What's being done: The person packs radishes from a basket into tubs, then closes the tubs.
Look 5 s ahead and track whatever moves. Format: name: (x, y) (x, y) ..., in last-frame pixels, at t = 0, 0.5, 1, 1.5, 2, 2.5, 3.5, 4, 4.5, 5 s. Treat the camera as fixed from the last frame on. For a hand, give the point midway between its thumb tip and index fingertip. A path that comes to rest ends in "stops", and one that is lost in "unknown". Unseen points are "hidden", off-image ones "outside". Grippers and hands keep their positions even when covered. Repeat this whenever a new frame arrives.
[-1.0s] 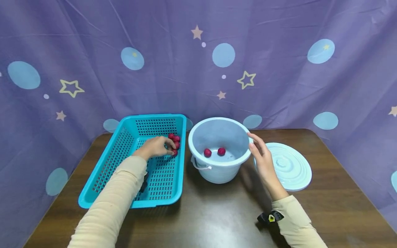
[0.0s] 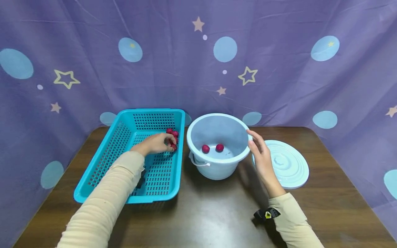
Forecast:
red radish: (174, 147) (174, 144) (175, 141) (175, 135) (175, 131) (184, 128) (221, 139) (223, 143) hidden hidden
left hand: (170, 147) (170, 145) (171, 141) (170, 133) (171, 130) (180, 127) (218, 140) (220, 144) (214, 131) (188, 122)

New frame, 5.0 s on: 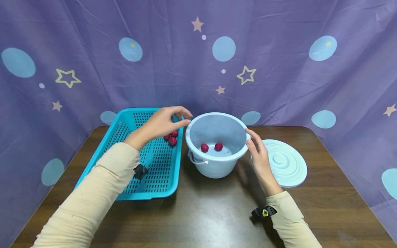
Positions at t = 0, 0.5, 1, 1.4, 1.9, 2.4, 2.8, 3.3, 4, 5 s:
red radish: (172, 142) (172, 142) (172, 142) (174, 142) (173, 139) (174, 135) (175, 132) (175, 129) (180, 124) (206, 127)
left hand: (187, 120) (172, 126) (169, 133) (170, 138) (171, 141) (171, 136) (172, 133) (171, 131) (176, 126) (202, 130)

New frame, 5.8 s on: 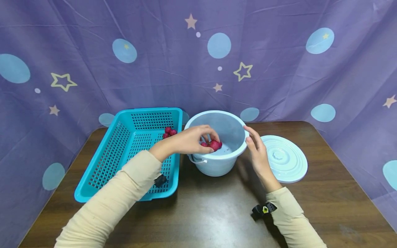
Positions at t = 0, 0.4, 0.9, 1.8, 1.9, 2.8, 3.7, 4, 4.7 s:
red radish: (166, 136) (166, 136) (166, 136) (166, 136) (166, 136) (166, 136) (164, 135) (164, 128) (165, 121)
left hand: (211, 146) (212, 147) (204, 137) (173, 128) (171, 129) (163, 134) (162, 134) (163, 129) (164, 122)

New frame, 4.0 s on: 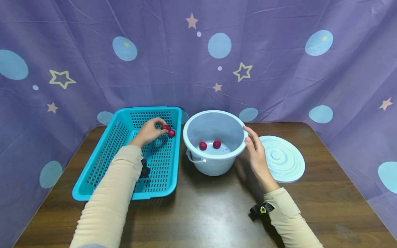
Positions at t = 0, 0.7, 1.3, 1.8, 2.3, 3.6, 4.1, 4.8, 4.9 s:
red radish: (164, 127) (165, 120) (174, 122) (179, 124) (186, 127) hidden hidden hidden hidden
left hand: (162, 128) (164, 122) (172, 123) (178, 126) (184, 128) (188, 127) (175, 116) (164, 126) (164, 127)

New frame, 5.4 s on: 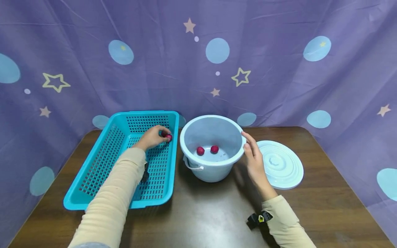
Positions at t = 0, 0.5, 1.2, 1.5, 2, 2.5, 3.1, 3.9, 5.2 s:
red radish: (169, 138) (169, 137) (164, 133) (160, 131) (168, 127) (181, 128) (198, 138) (212, 150) (211, 157)
left hand: (165, 136) (167, 138) (162, 134) (159, 132) (166, 127) (180, 130) (197, 141) (208, 147) (174, 120)

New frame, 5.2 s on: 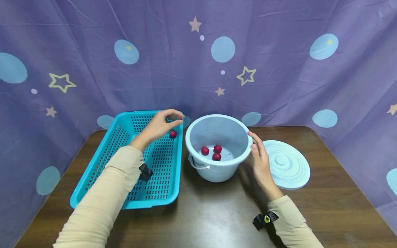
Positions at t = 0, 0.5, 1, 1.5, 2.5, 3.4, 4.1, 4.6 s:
red radish: (173, 134) (173, 134) (173, 134) (173, 134) (169, 128) (188, 128) (197, 136) hidden
left hand: (179, 119) (170, 122) (170, 129) (170, 135) (167, 128) (185, 129) (193, 136) (200, 137)

